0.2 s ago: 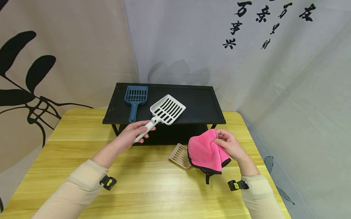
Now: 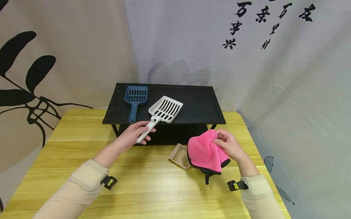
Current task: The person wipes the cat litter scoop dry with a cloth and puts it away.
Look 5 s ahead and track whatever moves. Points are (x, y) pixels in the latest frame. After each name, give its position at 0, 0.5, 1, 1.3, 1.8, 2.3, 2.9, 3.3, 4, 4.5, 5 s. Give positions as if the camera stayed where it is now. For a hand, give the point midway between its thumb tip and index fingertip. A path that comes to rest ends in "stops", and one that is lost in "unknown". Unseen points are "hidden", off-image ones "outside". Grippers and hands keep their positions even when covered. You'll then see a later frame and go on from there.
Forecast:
white litter scoop: (162, 114) (162, 113) (163, 106) (164, 104) (164, 101) stops
pink cloth with black trim: (207, 152) (208, 153) (207, 153) (209, 152) (211, 152) (213, 152) (220, 153) stops
beige litter scoop: (184, 159) (184, 159) (184, 159) (184, 159) (184, 159) (184, 159) (184, 159) (184, 159) (188, 155) (190, 153) (188, 151)
left hand: (147, 125) (142, 134) (151, 129) (156, 132) (160, 130) (164, 134) (183, 168) (192, 175) (182, 168) (183, 165) (185, 165)
right hand: (209, 139) (209, 139) (210, 140) (212, 139) (214, 139) (217, 139) (224, 139) (225, 141) stops

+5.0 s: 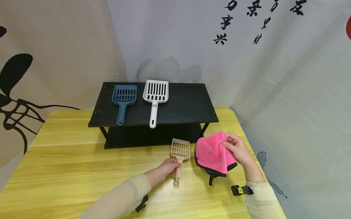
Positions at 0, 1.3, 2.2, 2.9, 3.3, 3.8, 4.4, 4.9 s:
pink cloth with black trim: (214, 154) (206, 156) (192, 162) (190, 167) (196, 163) (203, 164) (188, 158) (188, 162)
beige litter scoop: (180, 154) (168, 155) (170, 159) (169, 160) (172, 158) (171, 158) (170, 161) (169, 161)
left hand: (178, 165) (152, 159) (154, 159) (157, 159) (157, 158) (154, 158) (155, 160) (159, 159)
right hand: (218, 141) (207, 144) (183, 151) (170, 165) (177, 162) (185, 158) (179, 147) (171, 154)

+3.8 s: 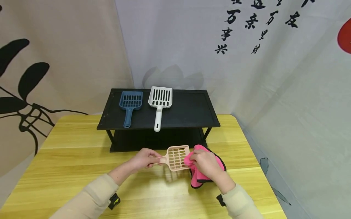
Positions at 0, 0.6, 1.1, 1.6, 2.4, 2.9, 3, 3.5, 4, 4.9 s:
pink cloth with black trim: (205, 167) (191, 160) (191, 165) (194, 164) (188, 166) (186, 167) (189, 166) (204, 160) (195, 163) (189, 158)
beige litter scoop: (174, 159) (174, 162) (173, 161) (174, 161) (170, 154) (170, 155) (170, 155) (173, 159) (176, 168) (180, 174)
left hand: (158, 159) (159, 162) (163, 161) (160, 161) (154, 159) (155, 159) (155, 159) (156, 159) (161, 164) (161, 166)
right hand: (188, 160) (182, 150) (174, 156) (185, 153) (181, 155) (178, 159) (182, 157) (200, 145) (181, 154) (187, 150)

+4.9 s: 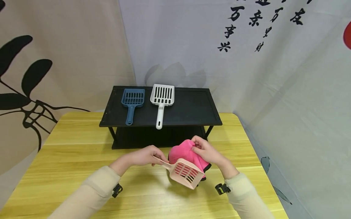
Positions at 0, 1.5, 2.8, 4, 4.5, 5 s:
pink cloth with black trim: (190, 156) (202, 160) (218, 164) stops
beige litter scoop: (182, 172) (168, 158) (191, 134) (188, 116) (188, 115) (190, 110)
left hand: (163, 164) (150, 156) (170, 136) (177, 126) (178, 130) (186, 128)
right hand: (188, 148) (203, 149) (220, 151) (221, 153) stops

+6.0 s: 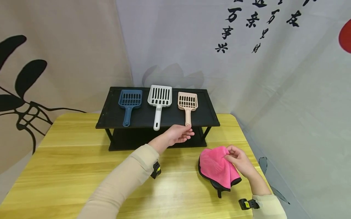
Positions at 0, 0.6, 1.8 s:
left hand: (189, 129) (184, 135) (155, 149)

